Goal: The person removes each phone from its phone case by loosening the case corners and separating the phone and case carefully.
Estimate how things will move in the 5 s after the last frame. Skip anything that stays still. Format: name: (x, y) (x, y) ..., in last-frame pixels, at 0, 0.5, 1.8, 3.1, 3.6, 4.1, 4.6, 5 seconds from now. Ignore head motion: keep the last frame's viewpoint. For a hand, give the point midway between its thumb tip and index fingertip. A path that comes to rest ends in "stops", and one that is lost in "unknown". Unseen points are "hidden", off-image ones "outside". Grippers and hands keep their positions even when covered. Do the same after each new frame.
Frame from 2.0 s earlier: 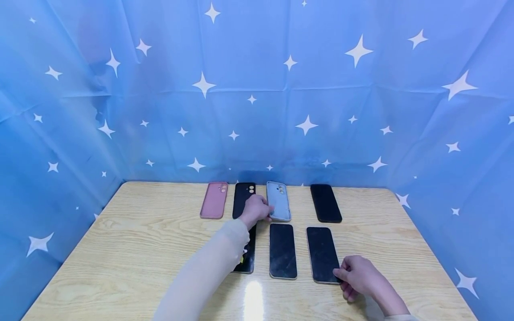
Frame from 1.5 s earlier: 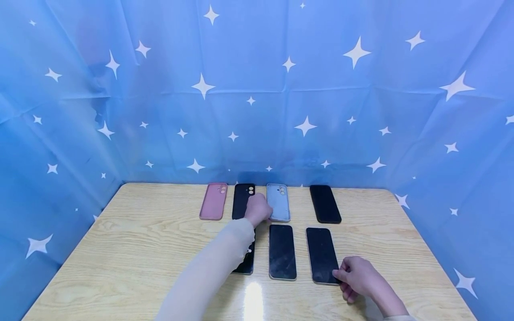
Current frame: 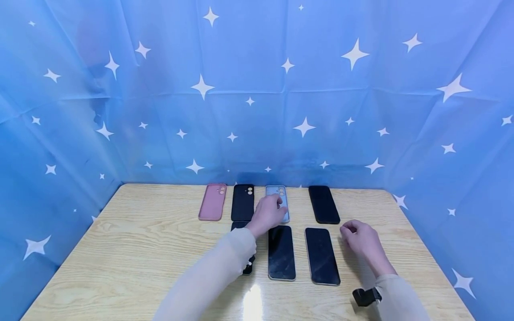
black-screen smartphone: (324, 204) (324, 204) (321, 201) (294, 201) (287, 201) (283, 204) (284, 210) (288, 214)
black phone case: (324, 204) (324, 204) (321, 201) (294, 201) (287, 201) (283, 204) (284, 210) (288, 214)
left hand: (291, 205) (298, 209) (297, 209) (290, 205) (287, 212) (285, 216) (283, 221) (282, 225)
right hand: (349, 229) (344, 223) (340, 210) (312, 214) (304, 216) (300, 219) (303, 210) (309, 194)

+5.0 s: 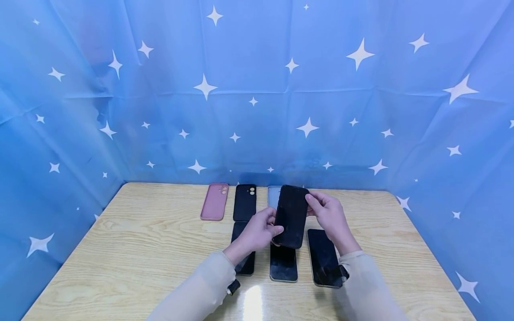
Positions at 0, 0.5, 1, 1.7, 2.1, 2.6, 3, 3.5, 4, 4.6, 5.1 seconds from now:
black-screen smartphone: (291, 216) (291, 218) (292, 219) (293, 224) (292, 223) (288, 218) (285, 210) (283, 205) (278, 200) stops
black phone case: (291, 216) (291, 218) (292, 219) (293, 224) (292, 223) (288, 218) (285, 210) (283, 205) (278, 200) stops
left hand: (284, 226) (284, 227) (283, 228) (282, 230) (281, 229) (278, 226) (281, 220) (278, 215) (278, 210) stops
right hand: (312, 195) (313, 194) (314, 196) (316, 202) (316, 203) (310, 197) (305, 204) (301, 211) (296, 222) stops

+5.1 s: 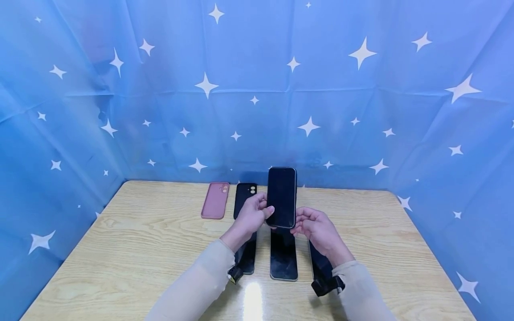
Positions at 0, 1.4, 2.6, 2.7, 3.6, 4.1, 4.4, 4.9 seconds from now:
black-screen smartphone: (282, 197) (280, 197) (281, 201) (281, 202) (287, 202) (294, 202) (299, 202) (305, 201)
right hand: (299, 221) (295, 218) (299, 221) (299, 221) (303, 222) (311, 223) (316, 222) (323, 220)

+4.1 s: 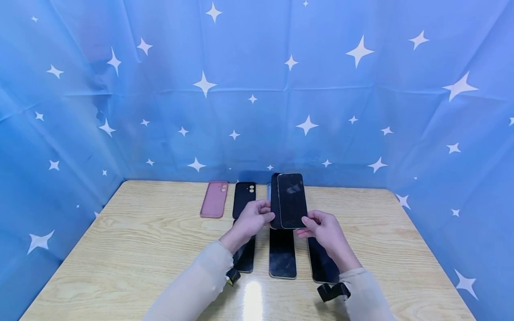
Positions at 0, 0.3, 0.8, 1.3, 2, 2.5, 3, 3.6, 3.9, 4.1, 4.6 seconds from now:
black-screen smartphone: (292, 201) (297, 201) (303, 200) (313, 201) (329, 212) (342, 222) (352, 234) (359, 251) (360, 255) stops
black phone case: (276, 201) (279, 201) (281, 201) (283, 200) (283, 197) (286, 193) (288, 191) stops
left hand: (281, 209) (280, 209) (279, 208) (278, 207) (279, 203) (284, 201) (288, 198) stops
right hand: (310, 222) (314, 221) (321, 218) (331, 219) (348, 230) (361, 242) (372, 253) (382, 270) (382, 276) (382, 277) (385, 279)

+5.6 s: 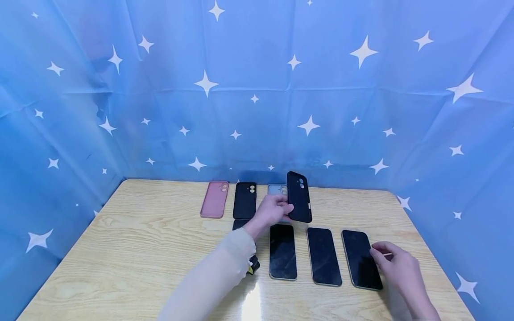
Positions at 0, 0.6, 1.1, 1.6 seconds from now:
black phone case: (300, 197) (304, 201) (307, 203) (309, 204)
left hand: (298, 202) (304, 207) (310, 209) (312, 209)
right hand: (379, 248) (373, 240) (368, 236) (362, 231)

